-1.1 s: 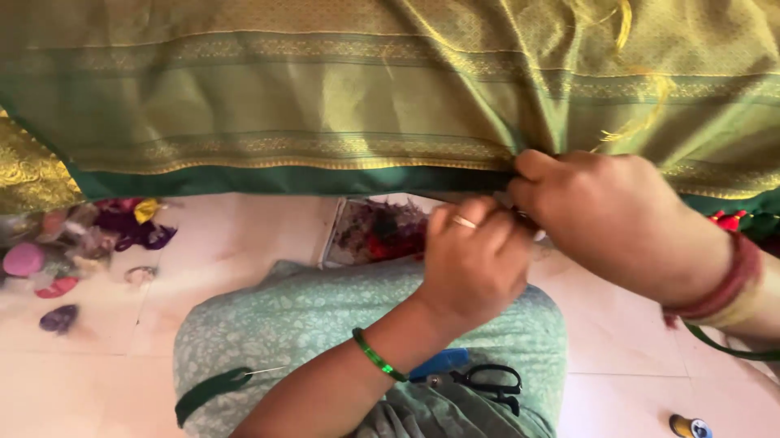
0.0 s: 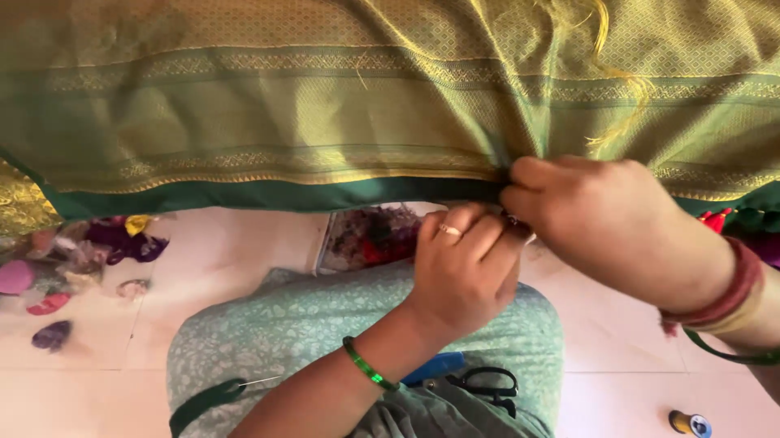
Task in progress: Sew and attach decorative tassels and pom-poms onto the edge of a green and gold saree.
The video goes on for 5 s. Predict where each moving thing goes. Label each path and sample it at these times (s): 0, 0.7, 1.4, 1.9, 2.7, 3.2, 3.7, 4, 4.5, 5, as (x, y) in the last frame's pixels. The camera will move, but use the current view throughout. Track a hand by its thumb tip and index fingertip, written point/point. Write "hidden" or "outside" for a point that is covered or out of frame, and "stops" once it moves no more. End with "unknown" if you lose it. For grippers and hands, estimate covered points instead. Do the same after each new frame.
red tassel with gold tie thread: hidden (522, 234) (512, 237) hidden hidden (522, 257) (526, 245) (528, 237) (526, 240) (523, 243)
left hand: (514, 243)/(517, 226) (522, 241)/(514, 234) (505, 230)/(496, 227) (524, 256)/(529, 245) (512, 248)/(507, 242) (522, 252)/(513, 252) (526, 255)/(524, 251) (519, 272)/(525, 264) (527, 259)/(554, 229) (514, 238)/(538, 208)
right hand: (537, 213)/(520, 204) (545, 234)/(540, 231) (530, 236)/(531, 236) (552, 259)/(548, 249) (532, 239)/(523, 227) (538, 241)/(547, 229) (546, 255)/(547, 238) (561, 212)/(569, 212) (545, 258)/(547, 248) (552, 250)/(557, 240)

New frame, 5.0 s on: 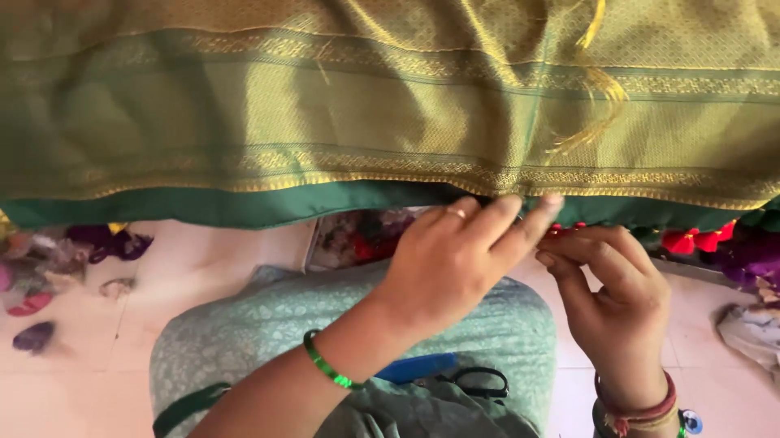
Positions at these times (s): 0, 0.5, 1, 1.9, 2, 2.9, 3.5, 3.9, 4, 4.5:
black-handled scissors: (461, 381) (461, 381) (461, 381) (461, 381) (461, 381) (461, 381) (461, 381) (487, 404) (522, 412) (591, 363)
red tassel with gold tie thread: (518, 247) (515, 250) (514, 245) hidden hidden (521, 252) (504, 236) (523, 220) (516, 222) (505, 223)
left hand: (506, 243)/(532, 211) (491, 249)/(493, 239) (493, 232)/(486, 236) (501, 251)/(494, 243) (503, 255)/(495, 246) (505, 229)/(509, 231) (498, 256)/(492, 252) (518, 225)/(513, 231) (512, 234)/(506, 238) (486, 233)/(481, 237)
right hand: (549, 253)/(554, 243) (543, 249)/(543, 237) (555, 255)/(540, 236) (525, 242)/(509, 232) (525, 244)/(510, 231) (570, 251)/(581, 263) (490, 368)/(477, 358) (526, 435)/(509, 411) (568, 433)/(551, 407) outside/(628, 424)

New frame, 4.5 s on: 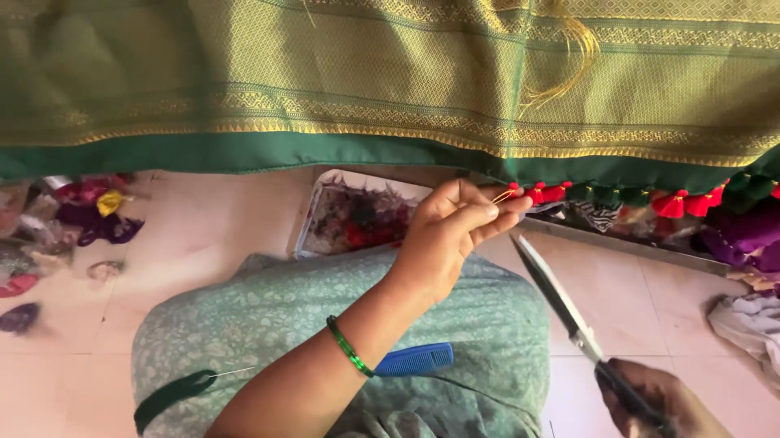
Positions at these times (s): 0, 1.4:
black-handled scissors: (587, 341) (616, 233)
left hand: (491, 204)/(486, 208) (509, 215)/(521, 220)
right hand: (616, 427)/(618, 407) (648, 316)/(677, 267)

